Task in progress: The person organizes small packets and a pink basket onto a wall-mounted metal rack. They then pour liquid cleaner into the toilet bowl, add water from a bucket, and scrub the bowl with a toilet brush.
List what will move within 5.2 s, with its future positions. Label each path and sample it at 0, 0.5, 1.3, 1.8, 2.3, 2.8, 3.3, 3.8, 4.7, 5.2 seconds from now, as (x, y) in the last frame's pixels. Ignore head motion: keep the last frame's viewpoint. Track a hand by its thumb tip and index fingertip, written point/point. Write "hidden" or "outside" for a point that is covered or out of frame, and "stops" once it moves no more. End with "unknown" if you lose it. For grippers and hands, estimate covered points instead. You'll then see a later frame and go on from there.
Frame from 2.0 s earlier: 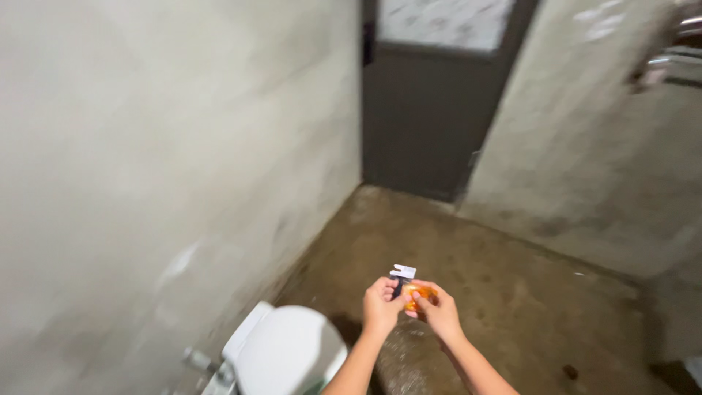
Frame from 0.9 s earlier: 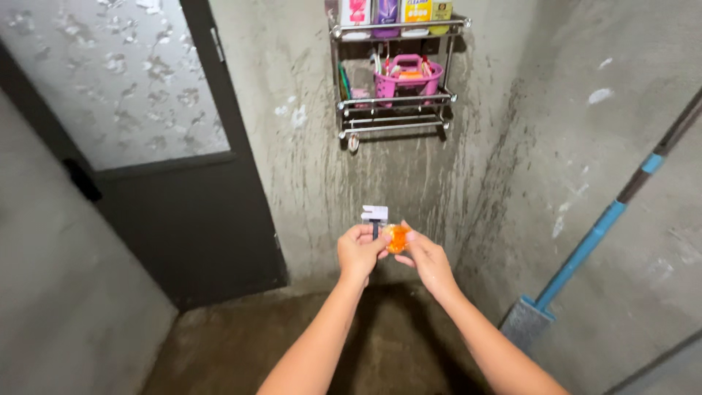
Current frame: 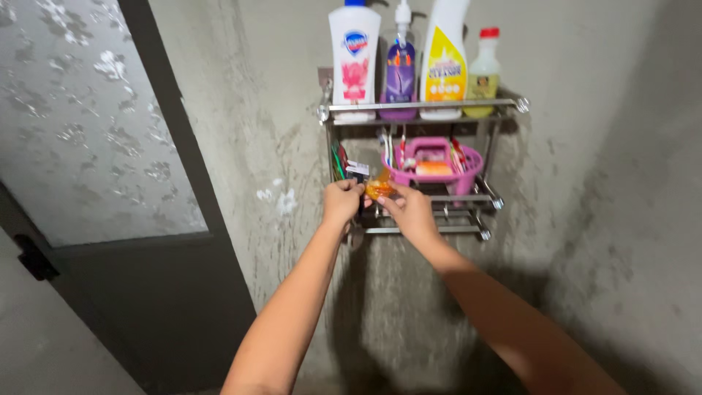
small orange packet: (380, 188) (366, 185) (365, 181) (367, 184) (368, 180) (380, 190) stops
left hand: (362, 185)/(364, 193) (356, 181)/(352, 180) (353, 182)/(351, 185) (349, 195)/(349, 195) (354, 195)/(352, 197) (351, 199)/(345, 181) (324, 227)/(304, 206) outside/(99, 383) unknown
right hand: (381, 200)/(389, 183) (373, 193)/(374, 195) (373, 191)/(370, 168) (369, 209)/(368, 190) (368, 205)/(373, 186) (375, 225)/(378, 198) (339, 240)/(334, 207) (165, 390)/(153, 345) unknown

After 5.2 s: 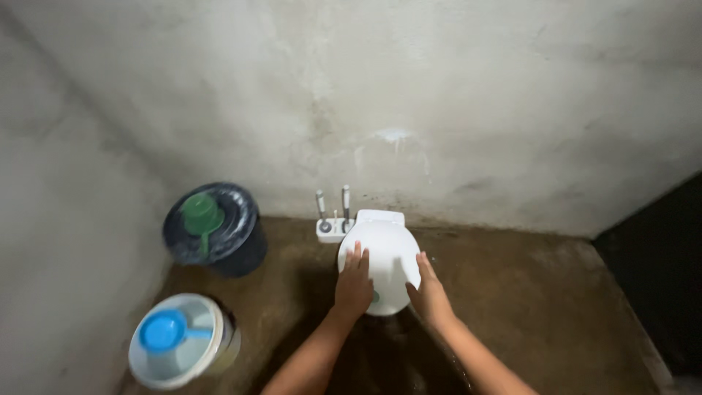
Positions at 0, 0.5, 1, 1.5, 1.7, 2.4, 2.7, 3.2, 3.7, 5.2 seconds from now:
mint green oval scrub brush: (374, 296) (374, 296) (363, 297) (383, 290) (405, 275) (629, 387) outside outside hidden outside
left hand: (368, 281)/(366, 249) (346, 284)/(363, 264) (356, 300)/(356, 283) (377, 279)/(380, 274) (400, 264)/(405, 259) (631, 362)/(642, 354) outside outside outside outside
right hand: (408, 284)/(419, 253) (379, 307)/(394, 284) (373, 304)/(382, 296) (395, 295)/(396, 294) (417, 284)/(417, 281) outside/(626, 392) outside outside unknown

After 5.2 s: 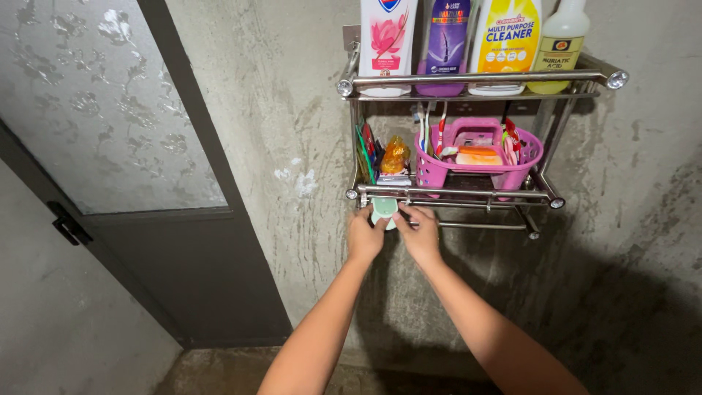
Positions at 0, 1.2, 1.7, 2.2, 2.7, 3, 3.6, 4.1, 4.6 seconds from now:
white and yellow cleaner bottle: (506, 39) (506, 39) (506, 39) outside outside outside (409, 37) (140, 295) outside
left hand: (386, 218)/(374, 205) (381, 236)/(372, 229) (472, 180)/(472, 152) outside outside outside (465, 70)/(439, 42) outside/(122, 347) unknown
right hand: (397, 217)/(402, 206) (399, 247)/(411, 217) (463, 190)/(466, 149) outside outside outside outside outside unknown

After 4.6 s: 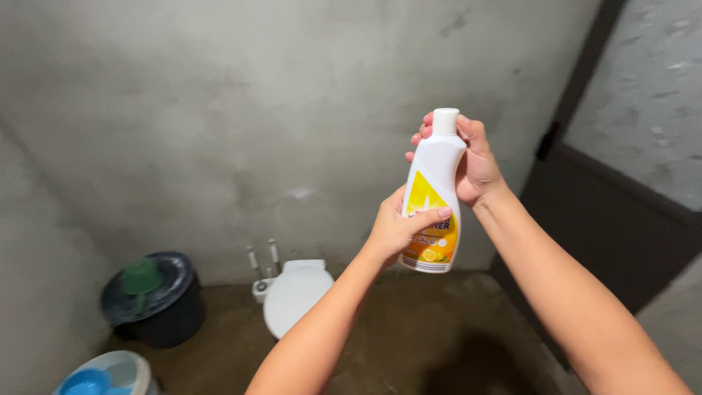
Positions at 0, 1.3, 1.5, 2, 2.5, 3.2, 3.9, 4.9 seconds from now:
white and yellow cleaner bottle: (433, 195) (319, 191) (301, 195) (281, 222) (268, 250) (274, 271) (271, 257) (256, 213)
white toilet lid and seat: (298, 302) (298, 302) (298, 302) (298, 302) (298, 302) (297, 295) (298, 286) (296, 253)
left hand: (444, 210)/(440, 194) (322, 193)/(320, 184) (299, 193)/(298, 184) (278, 217)/(277, 214) (266, 245)/(265, 239) (277, 275)/(276, 269) (274, 263)/(273, 255) (258, 217)/(257, 213)
right hand: (458, 116)/(429, 122) (322, 153)/(306, 158) (312, 186)/(302, 185) (302, 237)/(289, 241) (289, 262)/(275, 266) (303, 315)/(304, 322) (307, 299)/(308, 305) (297, 243)/(298, 249)

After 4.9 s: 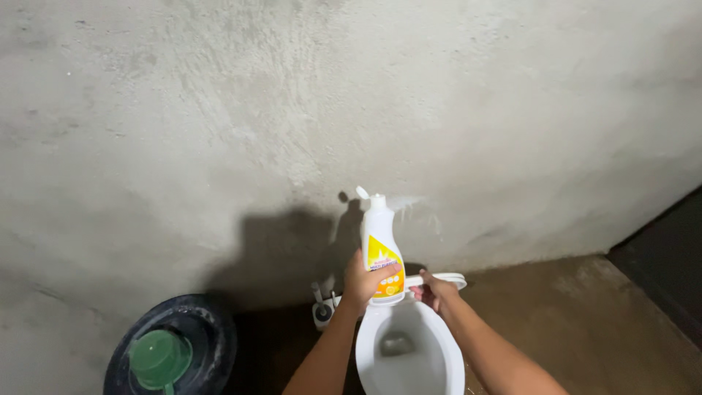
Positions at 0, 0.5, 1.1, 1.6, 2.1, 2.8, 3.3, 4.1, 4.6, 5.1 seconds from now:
white and yellow cleaner bottle: (382, 251) (371, 238) (376, 243) (391, 256) (429, 293) (448, 330) (468, 324) (458, 298) (433, 290) (440, 306)
white toilet lid and seat: (415, 282) (390, 283) (388, 275) (452, 308) stops
left hand: (396, 266)/(385, 252) (385, 253)/(375, 237) (386, 259)/(378, 241) (402, 258)/(391, 252) (434, 315)/(427, 295) (428, 362)/(431, 320) (453, 344)/(446, 315) (461, 323)/(436, 297) (435, 314)/(411, 290) (430, 330)/(415, 302)
right hand: (419, 269)/(418, 275) (399, 249)/(401, 258) (409, 242)/(405, 240) (394, 277)/(400, 259) (428, 307)/(414, 291) (447, 336)/(424, 314) (464, 326)/(446, 310) (457, 301)/(438, 283) (434, 293)/(413, 279) (440, 309)/(416, 290)

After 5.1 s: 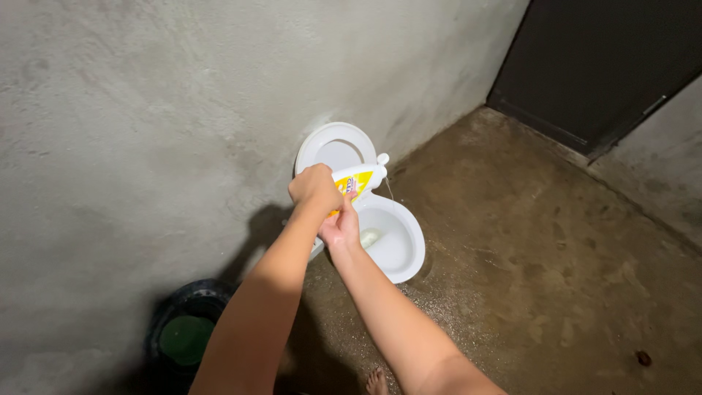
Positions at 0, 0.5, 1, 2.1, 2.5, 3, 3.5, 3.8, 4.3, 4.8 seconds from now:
white and yellow cleaner bottle: (351, 184) (351, 160) (323, 164) (377, 230) (401, 216) (387, 184) (351, 175) (327, 188) (324, 241) (363, 265)
left hand: (345, 203)/(327, 187) (358, 175)/(331, 169) (331, 177)/(305, 173) (381, 253)/(353, 236) (409, 237)/(381, 220) (398, 201)/(366, 195) (364, 190)/(335, 185) (336, 203)/(308, 199) (330, 258)/(301, 248) (364, 289)/(338, 268)
right hand: (354, 190)/(332, 184) (359, 167)/(337, 161) (334, 172)/(308, 167) (379, 240)/(354, 230) (404, 227)/(378, 213) (393, 195)/(365, 186) (358, 183)/(330, 179) (335, 196)/(307, 192) (333, 247)/(306, 239) (368, 273)/(340, 260)

